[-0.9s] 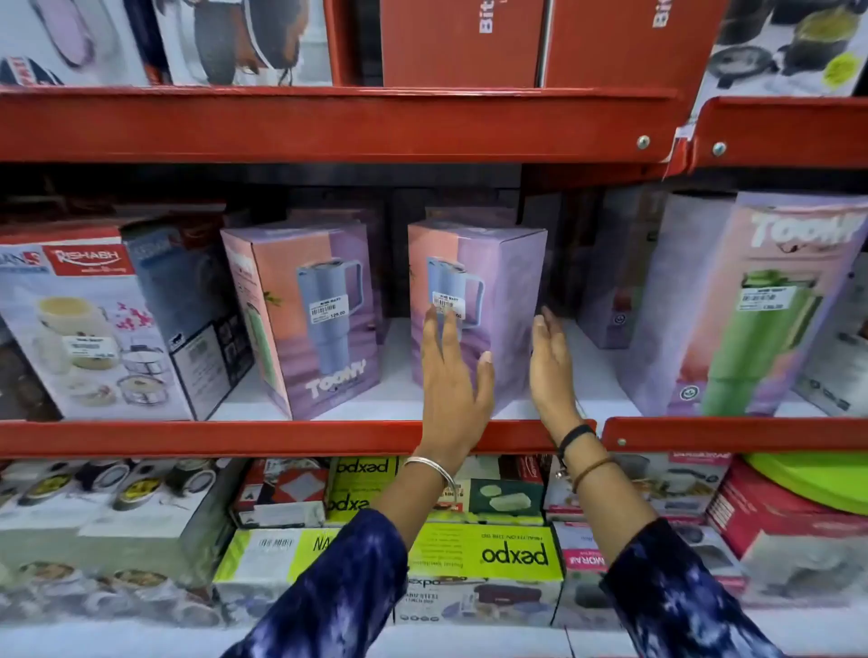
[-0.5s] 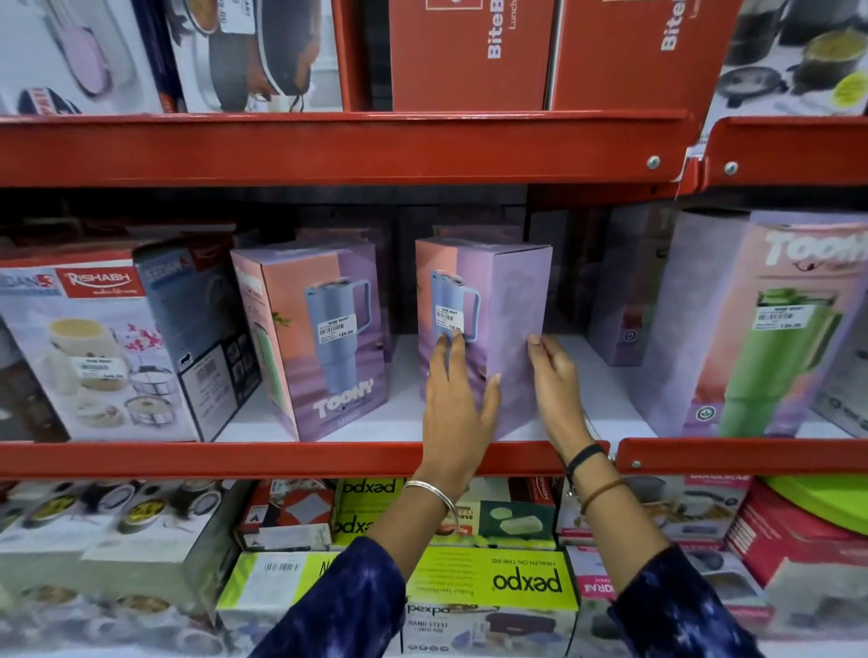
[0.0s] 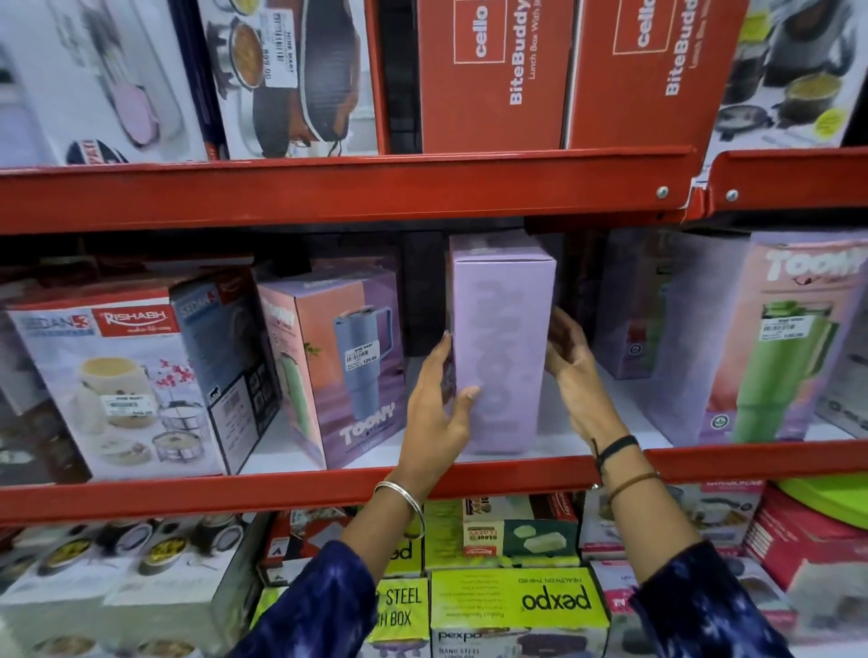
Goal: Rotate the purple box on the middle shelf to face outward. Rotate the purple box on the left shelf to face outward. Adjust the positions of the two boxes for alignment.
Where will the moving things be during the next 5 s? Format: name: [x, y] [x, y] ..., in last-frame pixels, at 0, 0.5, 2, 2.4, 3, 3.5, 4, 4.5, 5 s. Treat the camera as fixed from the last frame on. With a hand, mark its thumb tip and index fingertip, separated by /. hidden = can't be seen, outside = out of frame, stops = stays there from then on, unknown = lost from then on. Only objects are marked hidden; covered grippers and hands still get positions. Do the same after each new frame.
purple Toony tumbler box: [499, 342] [496, 336] [514, 354] stops
purple Toony tumbler box: [336, 366] [336, 366] [336, 366] [330, 367] [368, 357] [350, 360] [347, 362] [339, 373] [336, 379]
left hand: [477, 384]/[451, 335] [460, 367]/[448, 332] [257, 388]/[259, 358] [232, 358]/[291, 349] [223, 345]/[323, 349] [222, 333]/[288, 324] [229, 367]/[281, 344] [204, 400]/[272, 359] [223, 412]/[262, 378]
right hand: [532, 340]/[544, 308] [531, 348]/[550, 320] [397, 397]/[391, 372] [327, 401]/[338, 370] [320, 390]/[404, 348] [366, 385]/[402, 339] [365, 388]/[398, 351] [422, 380]/[395, 377] [428, 396]/[392, 392]

